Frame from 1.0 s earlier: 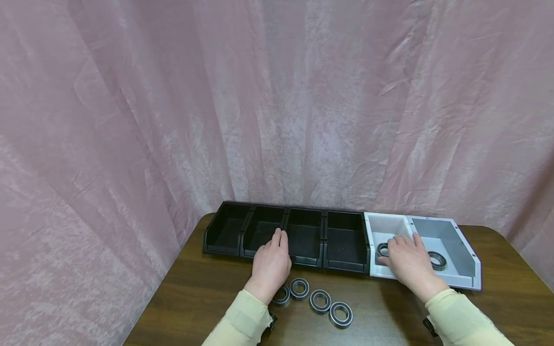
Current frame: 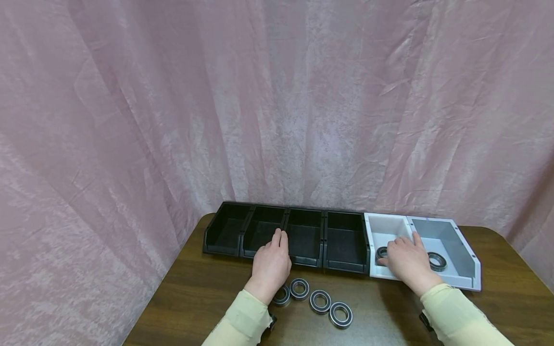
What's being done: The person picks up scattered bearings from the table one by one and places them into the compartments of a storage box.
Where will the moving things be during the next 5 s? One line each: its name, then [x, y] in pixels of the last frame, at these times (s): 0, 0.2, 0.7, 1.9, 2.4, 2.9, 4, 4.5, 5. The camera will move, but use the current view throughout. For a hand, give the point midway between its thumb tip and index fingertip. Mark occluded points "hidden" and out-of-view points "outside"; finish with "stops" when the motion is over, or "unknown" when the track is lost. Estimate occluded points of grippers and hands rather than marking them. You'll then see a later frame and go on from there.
right hand: [382, 257] [382, 258] [382, 259] [379, 254] [376, 247] [369, 247] [350, 265] [350, 269] [351, 271]

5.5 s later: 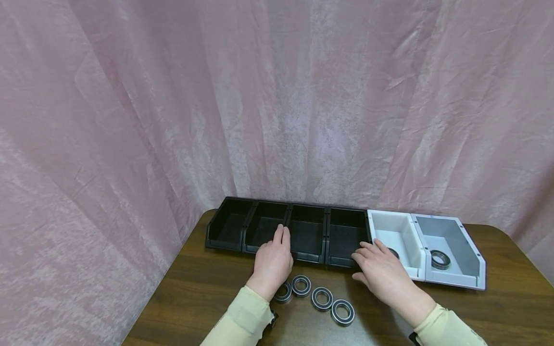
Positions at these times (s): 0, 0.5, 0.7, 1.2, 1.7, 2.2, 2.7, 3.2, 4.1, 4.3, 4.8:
right hand: [350, 265] [348, 255] [346, 256] [336, 266] [330, 283] [330, 301] [333, 310] [336, 312] stops

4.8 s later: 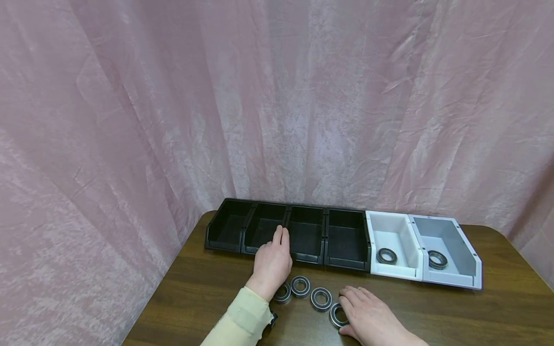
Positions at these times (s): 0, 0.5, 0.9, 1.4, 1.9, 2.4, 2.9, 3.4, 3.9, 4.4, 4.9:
steel ball bearing: [341, 314] [341, 309] [343, 301] [348, 289] [351, 278] [351, 271] [352, 266] [352, 265] [350, 254] [353, 245] [351, 239]
right hand: [335, 316] [336, 310] [338, 303] [343, 289] [346, 279] [346, 272] [348, 267] [348, 266] [347, 255] [349, 246] [348, 240]

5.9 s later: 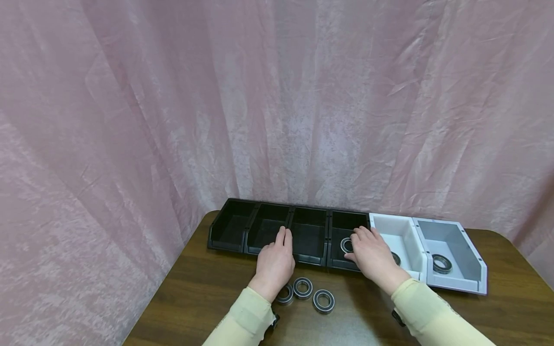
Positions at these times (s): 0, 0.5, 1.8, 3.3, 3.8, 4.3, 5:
right hand: [347, 247] [346, 247] [347, 251] [349, 247] [358, 253] [360, 257] [360, 258]

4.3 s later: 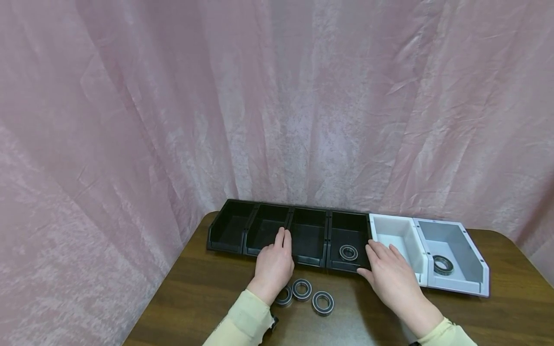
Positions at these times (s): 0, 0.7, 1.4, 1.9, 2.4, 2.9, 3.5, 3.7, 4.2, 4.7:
left hand: [287, 243] [287, 243] [287, 243] [287, 243] [287, 244] [290, 244] [314, 261] [322, 272] [330, 295] [327, 306]

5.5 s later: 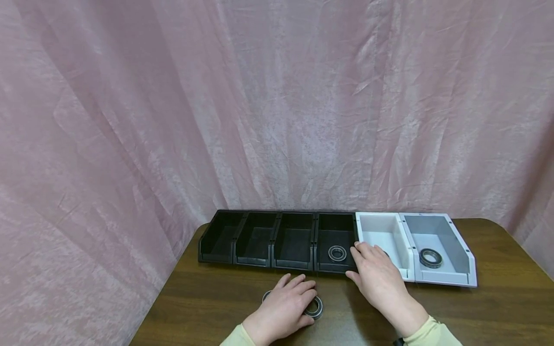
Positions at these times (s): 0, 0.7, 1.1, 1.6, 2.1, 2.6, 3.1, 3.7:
steel ball bearing: [312, 307] [315, 303] [313, 290] [307, 274] [300, 253] [297, 244] [288, 237] [292, 242]
left hand: [313, 307] [316, 302] [313, 291] [307, 274] [300, 253] [297, 244] [288, 238] [292, 242]

